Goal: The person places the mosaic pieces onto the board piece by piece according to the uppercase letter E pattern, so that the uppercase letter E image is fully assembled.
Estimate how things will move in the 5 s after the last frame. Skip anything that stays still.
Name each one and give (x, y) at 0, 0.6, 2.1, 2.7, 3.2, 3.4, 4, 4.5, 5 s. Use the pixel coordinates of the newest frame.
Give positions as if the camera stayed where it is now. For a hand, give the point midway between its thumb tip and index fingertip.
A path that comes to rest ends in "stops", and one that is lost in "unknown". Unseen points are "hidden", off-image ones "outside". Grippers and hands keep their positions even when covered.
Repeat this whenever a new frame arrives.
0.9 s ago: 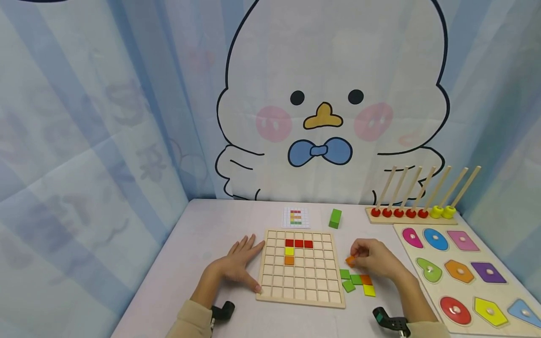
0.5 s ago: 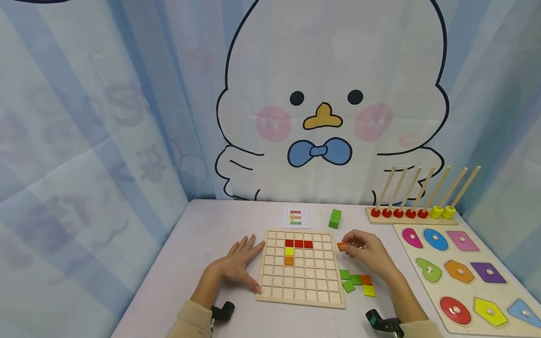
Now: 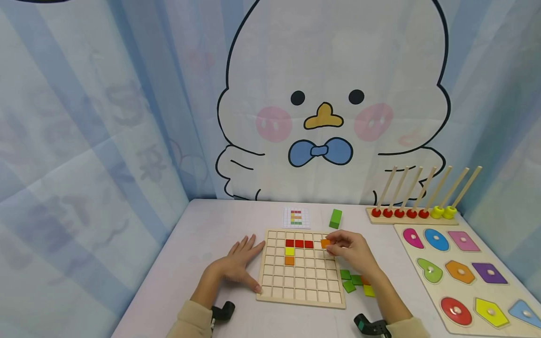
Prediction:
orange square mosaic tile: (325, 244) (310, 244) (300, 261) stops
right hand: (327, 242) (312, 243) (302, 259) (319, 245) (334, 245) (340, 248) (356, 260) (364, 275) (365, 277)

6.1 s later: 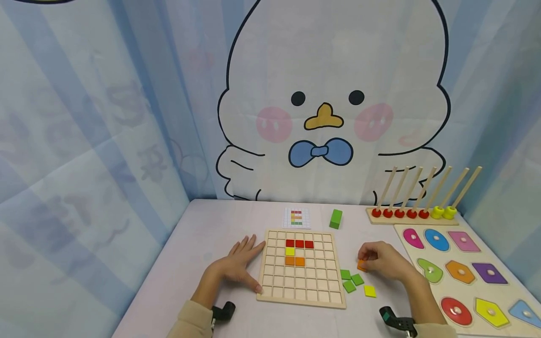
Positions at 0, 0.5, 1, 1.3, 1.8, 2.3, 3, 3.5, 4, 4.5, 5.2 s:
orange square mosaic tile: (362, 266) (355, 253) (342, 242) (335, 241) (319, 252) (312, 257) (310, 261) stops
right hand: (360, 263) (354, 249) (343, 240) (337, 241) (321, 251) (312, 256) (311, 259) (311, 259) (312, 257) (332, 250) (360, 271)

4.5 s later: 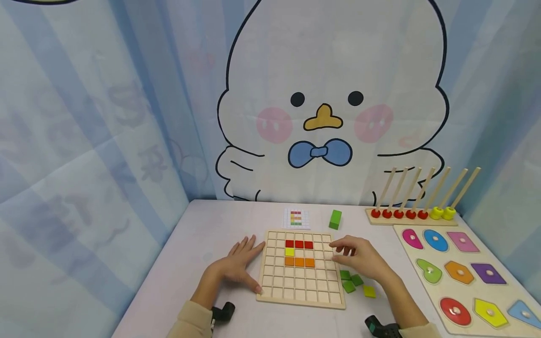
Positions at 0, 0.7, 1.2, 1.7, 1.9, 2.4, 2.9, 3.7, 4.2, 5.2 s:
yellow square mosaic tile: (369, 292) (369, 292) (368, 291) (368, 291) (368, 290) (367, 284) (337, 253) (307, 249) (294, 259) (290, 270)
right hand: (332, 250) (359, 271) (367, 288) (367, 288) (367, 288) (364, 278) (339, 251) (310, 250) (296, 260) (292, 269)

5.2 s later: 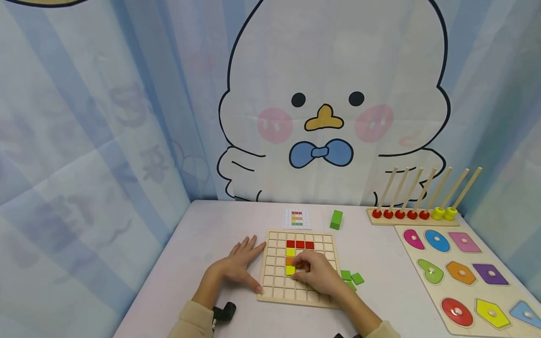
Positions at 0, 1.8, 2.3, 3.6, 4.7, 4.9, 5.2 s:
green square mosaic tile: (346, 275) (346, 275) (346, 275) (346, 275) (346, 270) (347, 268) (344, 257)
right hand: (293, 270) (338, 250) (340, 255) (345, 271) (344, 268) (344, 265) (342, 253)

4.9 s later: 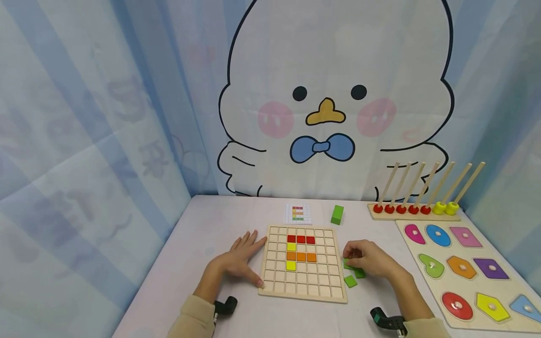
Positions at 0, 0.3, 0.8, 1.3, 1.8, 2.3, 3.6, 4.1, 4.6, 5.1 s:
green square mosaic tile: (347, 263) (345, 251) (319, 241) (298, 259) (292, 275) stops
right hand: (345, 259) (343, 248) (321, 241) (300, 259) (293, 274) (292, 274) (335, 247) (342, 261) (349, 277) (348, 272)

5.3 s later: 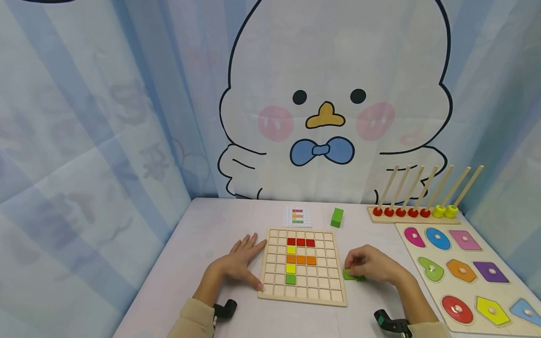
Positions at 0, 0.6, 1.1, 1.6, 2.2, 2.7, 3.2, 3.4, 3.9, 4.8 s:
green square mosaic tile: (348, 274) (338, 256) (321, 256) (307, 266) (301, 278) stops
right hand: (346, 270) (336, 251) (323, 254) (309, 267) (302, 279) (302, 280) (308, 270) (314, 263) (332, 253) (353, 269)

